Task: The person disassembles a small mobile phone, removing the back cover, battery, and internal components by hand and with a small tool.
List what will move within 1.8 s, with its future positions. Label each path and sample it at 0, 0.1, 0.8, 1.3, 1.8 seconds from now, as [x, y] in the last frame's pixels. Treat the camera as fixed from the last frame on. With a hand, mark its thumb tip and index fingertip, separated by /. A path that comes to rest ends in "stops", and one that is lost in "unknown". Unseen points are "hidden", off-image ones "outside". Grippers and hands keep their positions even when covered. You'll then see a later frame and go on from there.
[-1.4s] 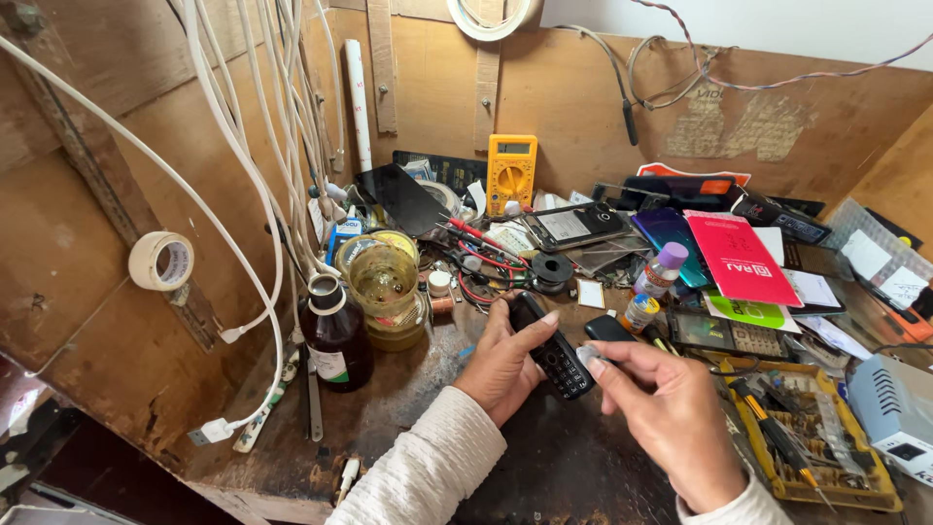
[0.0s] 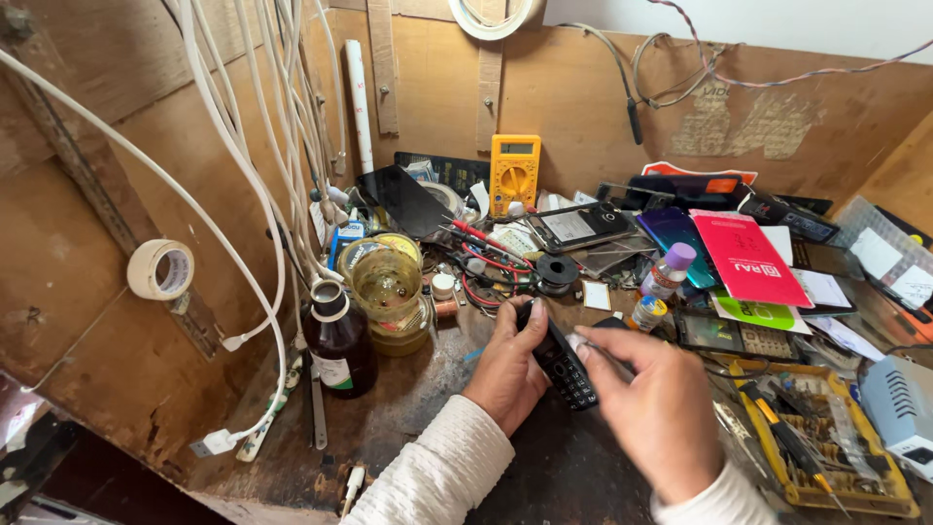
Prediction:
black keypad mobile phone: [558, 359] [558, 359] [560, 365] [553, 358] [569, 342]
small white and blue glue tube: [582, 347] [581, 348] [618, 367] [689, 373] [693, 388]
left hand: [536, 303]/[542, 302] [537, 306]/[541, 306] [551, 315]/[549, 308] [539, 307]/[535, 302] [554, 327]/[556, 302]
right hand: [583, 350]/[581, 333] [585, 348]/[578, 334] [630, 350]/[622, 343] [714, 363]/[717, 354] [645, 390]/[667, 343]

